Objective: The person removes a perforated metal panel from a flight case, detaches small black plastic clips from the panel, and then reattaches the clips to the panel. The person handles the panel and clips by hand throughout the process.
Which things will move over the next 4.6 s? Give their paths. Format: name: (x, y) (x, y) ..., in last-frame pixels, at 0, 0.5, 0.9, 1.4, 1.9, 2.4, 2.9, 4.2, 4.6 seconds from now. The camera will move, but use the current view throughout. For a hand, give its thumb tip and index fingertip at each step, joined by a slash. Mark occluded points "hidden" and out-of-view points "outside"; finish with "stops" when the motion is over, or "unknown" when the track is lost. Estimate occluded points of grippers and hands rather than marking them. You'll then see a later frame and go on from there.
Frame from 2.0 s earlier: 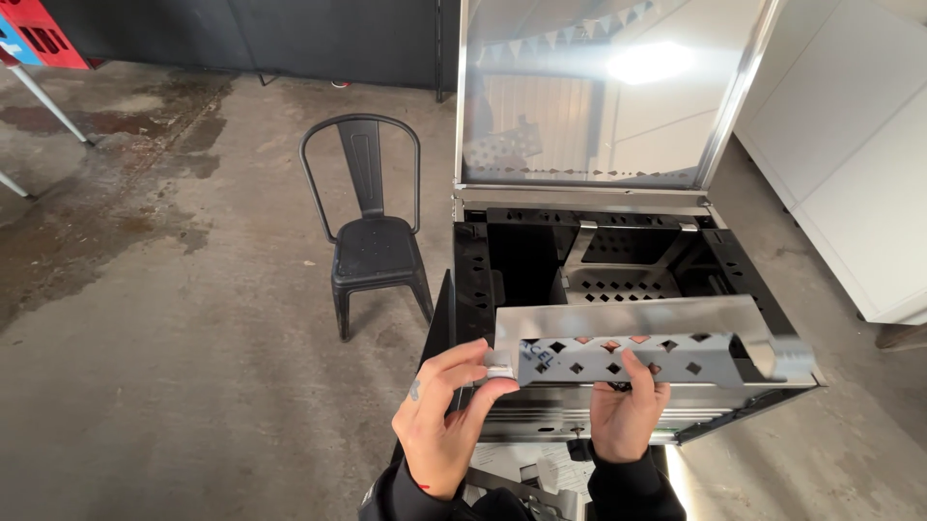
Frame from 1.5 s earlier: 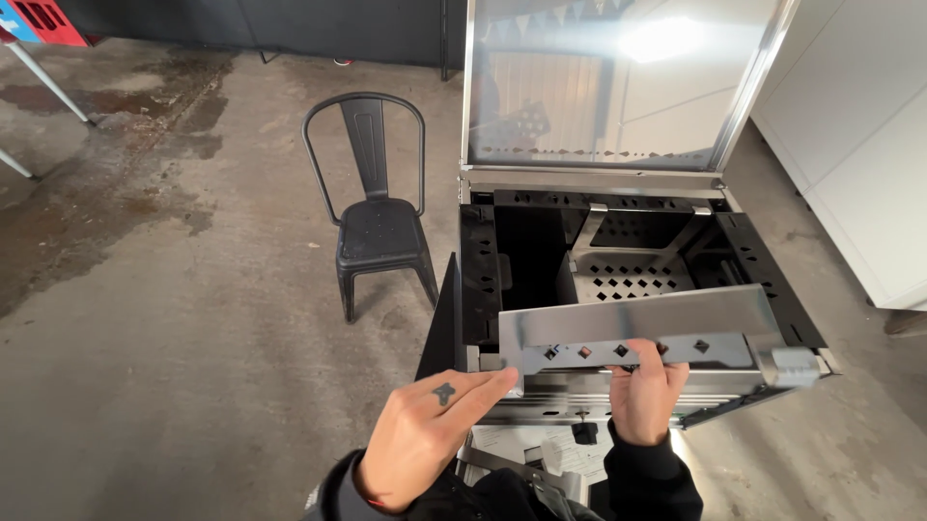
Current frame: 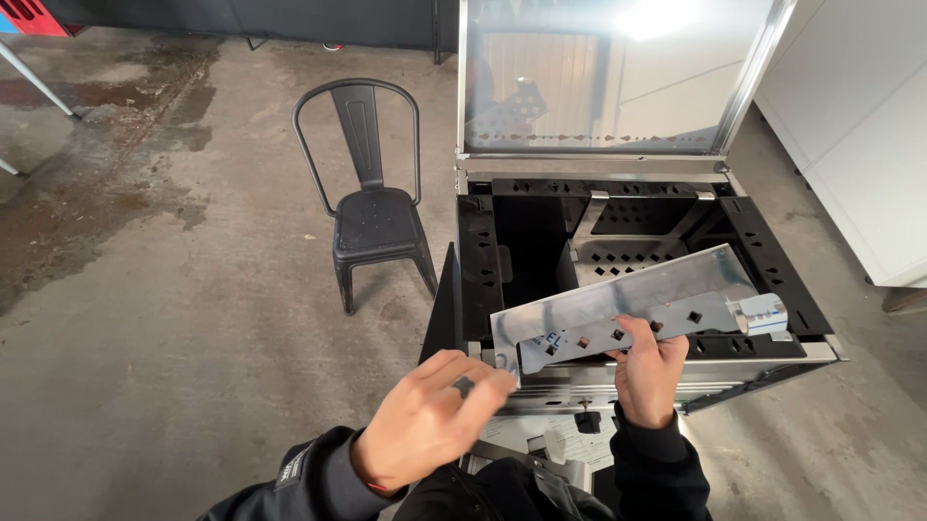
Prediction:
perforated steel panel with hooks: (626, 314) (625, 317) (624, 317) (622, 314) (631, 313) (652, 321) (649, 322) (652, 330) (622, 329)
left hand: (486, 397)/(500, 378) (491, 402)/(506, 392) (493, 412)/(507, 400) (487, 397)/(490, 387) (485, 390)/(481, 365) (479, 386)/(493, 362) (472, 363)/(471, 353) (480, 343)/(486, 342) (444, 314)/(456, 305)
right hand: (628, 319)/(625, 317) (628, 320)/(623, 320) (627, 322)/(623, 318) (625, 320)/(621, 315) (630, 319)/(628, 317) (653, 324)/(649, 333) (649, 326)/(649, 336) (640, 336)/(656, 322) (606, 347)/(621, 330)

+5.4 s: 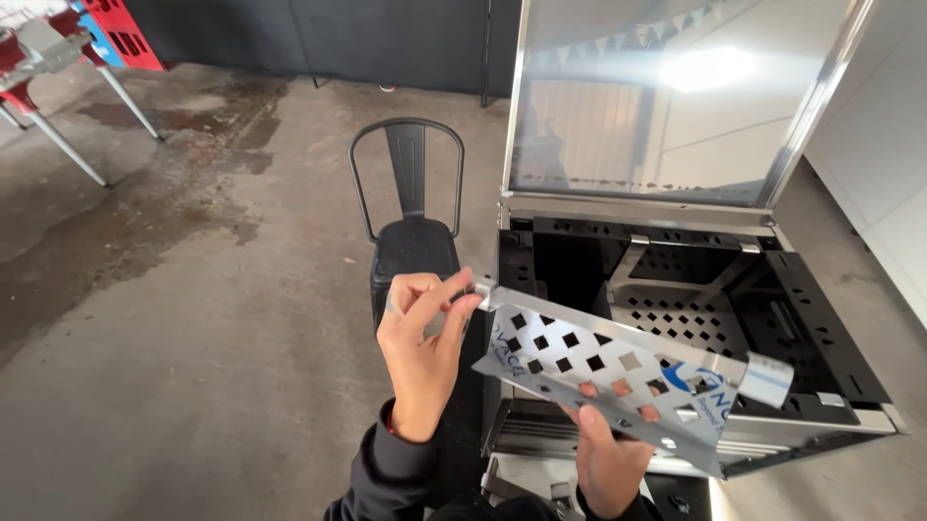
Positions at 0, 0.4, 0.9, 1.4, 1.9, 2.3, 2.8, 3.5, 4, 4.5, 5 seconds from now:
perforated steel panel with hooks: (608, 373) (595, 381) (599, 370) (603, 347) (609, 369) (586, 369) (599, 365) (594, 367) (559, 358) (586, 359) (586, 360)
crumpled ball of black film: hidden hidden hidden hidden hidden hidden hidden hidden (572, 417) (599, 417) (604, 416)
left hand: (476, 297)/(463, 274) (449, 281)/(442, 281) (468, 290)/(474, 295) (458, 301)/(439, 295) (471, 300)/(468, 290) (464, 290)/(467, 284) (473, 305)/(478, 305) (473, 310)/(467, 271) (474, 296)/(466, 307) (466, 338)/(455, 348) (482, 350)/(486, 284)
right hand: (587, 411)/(622, 383) (560, 419)/(601, 394) (551, 391)/(587, 372) (587, 380)/(622, 355) (573, 406)/(580, 394) (555, 410)/(564, 399) (579, 396)/(603, 377) (581, 397)/(607, 375) (579, 383)/(580, 370) (603, 384)/(609, 374) (607, 381)/(612, 371)

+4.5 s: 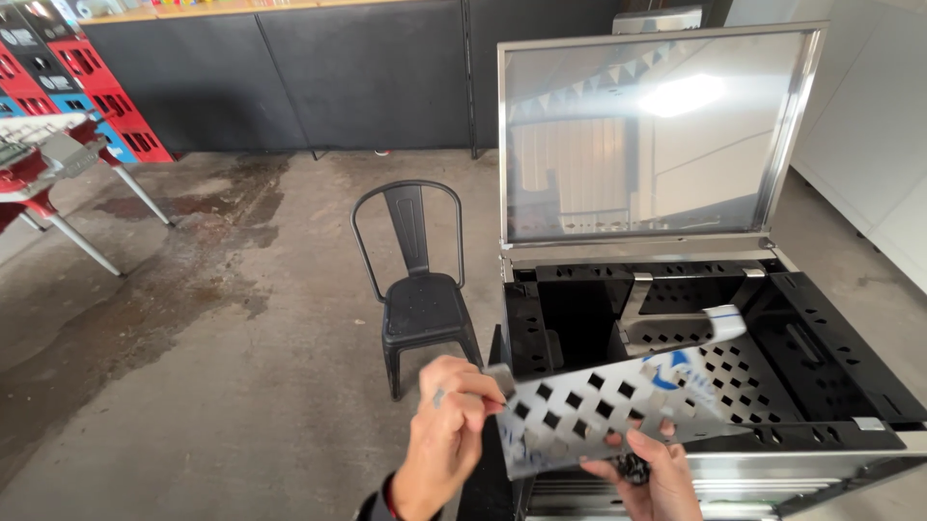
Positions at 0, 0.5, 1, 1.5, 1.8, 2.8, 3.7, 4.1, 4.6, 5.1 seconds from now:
perforated steel panel with hooks: (608, 408) (609, 407) (611, 396) (560, 455) (560, 466) (584, 468) (602, 441) (608, 385) (570, 414) (568, 428)
left hand: (486, 400)/(476, 413) (503, 412)/(499, 345) (486, 347)/(492, 329) (545, 356)/(560, 352) (559, 382)/(570, 377) (501, 409)/(500, 402) (593, 330)/(581, 318) (596, 318)/(604, 321) (599, 317)/(595, 317) (584, 349)/(579, 344)
right hand: (630, 431)/(635, 419) (634, 428)/(637, 416) (629, 460)/(637, 423) (600, 455)/(534, 423) (597, 450)/(558, 452) (618, 442)/(568, 440) (601, 383)/(560, 396) (635, 347)/(602, 354) (599, 358)/(578, 354) (614, 368)/(583, 389)

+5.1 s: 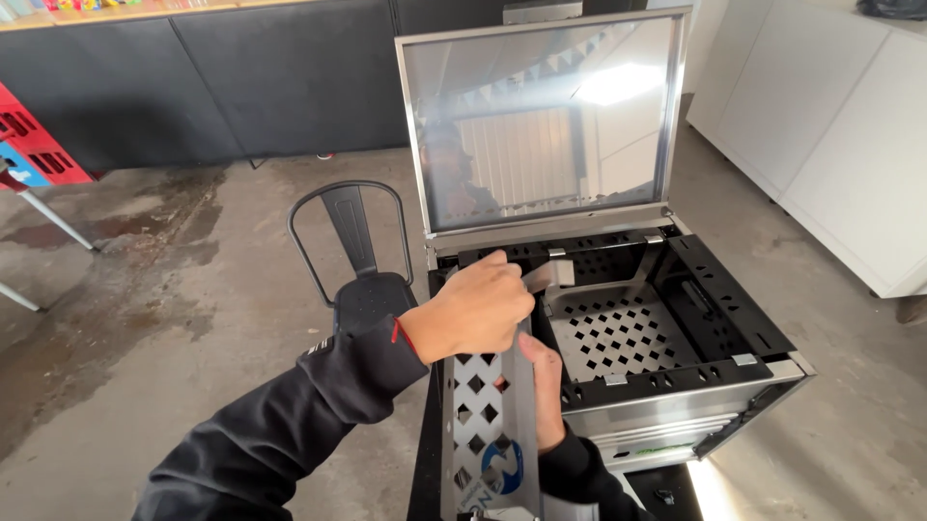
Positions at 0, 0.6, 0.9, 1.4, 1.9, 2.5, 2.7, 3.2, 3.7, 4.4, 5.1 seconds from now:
perforated steel panel with hooks: (490, 398) (486, 369) (498, 381) (496, 382) (516, 317) (546, 269) (527, 293) (506, 329) (533, 324) (526, 346) (515, 339)
left hand: (497, 322)/(493, 317) (516, 340)/(508, 340) (525, 356)/(519, 352) (508, 412)/(493, 414) (501, 452)/(487, 440) (548, 421)/(519, 383) (550, 348)/(509, 329) (523, 348)/(520, 354) (531, 383)/(519, 384) (533, 386)/(529, 384) (508, 378)/(499, 364)
right hand: (528, 336)/(505, 360) (565, 316)/(523, 310) (553, 295)/(530, 292) (546, 290)/(540, 294) (591, 244)/(580, 250) (653, 217)/(648, 214) (639, 260)/(637, 254) (608, 297)/(603, 283) (651, 269)/(638, 260) (625, 291)/(620, 284) (615, 292)/(614, 285)

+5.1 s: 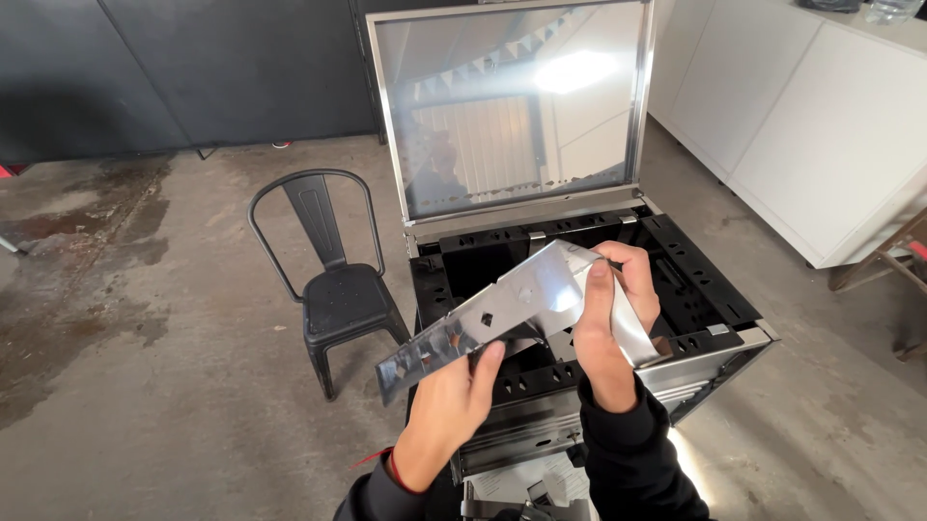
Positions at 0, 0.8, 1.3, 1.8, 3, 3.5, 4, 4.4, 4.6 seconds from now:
perforated steel panel with hooks: (504, 311) (505, 322) (503, 304) (498, 312) (496, 299) (506, 313) (531, 306) (562, 289) (564, 274)
strip of black protective film: hidden hidden hidden hidden hidden (438, 375) (446, 395) (447, 401) (443, 406)
left hand: (497, 349)/(487, 337) (514, 349)/(509, 335) (503, 342)/(488, 321) (513, 333)/(492, 319) (479, 330)/(469, 344) (450, 359)/(448, 363) (445, 380)/(434, 364) (445, 402)/(432, 412) (436, 410)/(424, 424)
right hand: (600, 261)/(598, 255) (592, 264)/(589, 260) (595, 267)/(593, 264) (589, 270)/(584, 267) (591, 277)/(593, 270) (612, 271)/(611, 263) (626, 257)/(618, 249) (631, 234)/(622, 225) (627, 221)/(618, 205)

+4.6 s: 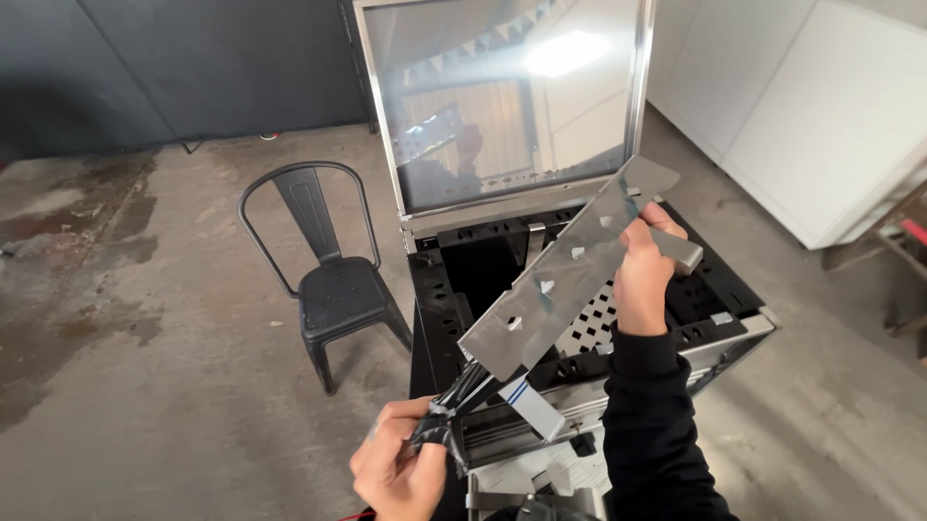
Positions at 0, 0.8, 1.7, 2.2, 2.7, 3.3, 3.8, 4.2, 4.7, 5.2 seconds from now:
perforated steel panel with hooks: (565, 272) (620, 224) (546, 275) (551, 238) (583, 207) (548, 207) (569, 177) (556, 187) (529, 212) (508, 240)
crumpled ball of black film: hidden hidden hidden hidden hidden hidden (568, 225) (569, 236) (551, 256) (505, 287)
strip of black protective film: (443, 414) (410, 482) (428, 353) (439, 274) (484, 308) (472, 304) (429, 356) (392, 401) (371, 348) (479, 311)
left hand: (436, 418)/(425, 434) (347, 464)/(330, 452) (461, 297)/(462, 284) (451, 264)/(446, 278) (467, 319)/(457, 320) (464, 310)/(448, 327) (506, 458)/(524, 435) (386, 385)/(392, 372) (372, 355)/(351, 306) (502, 297)/(479, 283)
right hand: (630, 216)/(621, 200) (707, 163)/(705, 162) (683, 219)/(675, 213) (684, 223)/(677, 216) (666, 183)/(667, 177) (525, 227)/(535, 210) (554, 196)/(562, 182) (552, 201)/(552, 202) (549, 207)/(538, 217) (515, 253)/(493, 257)

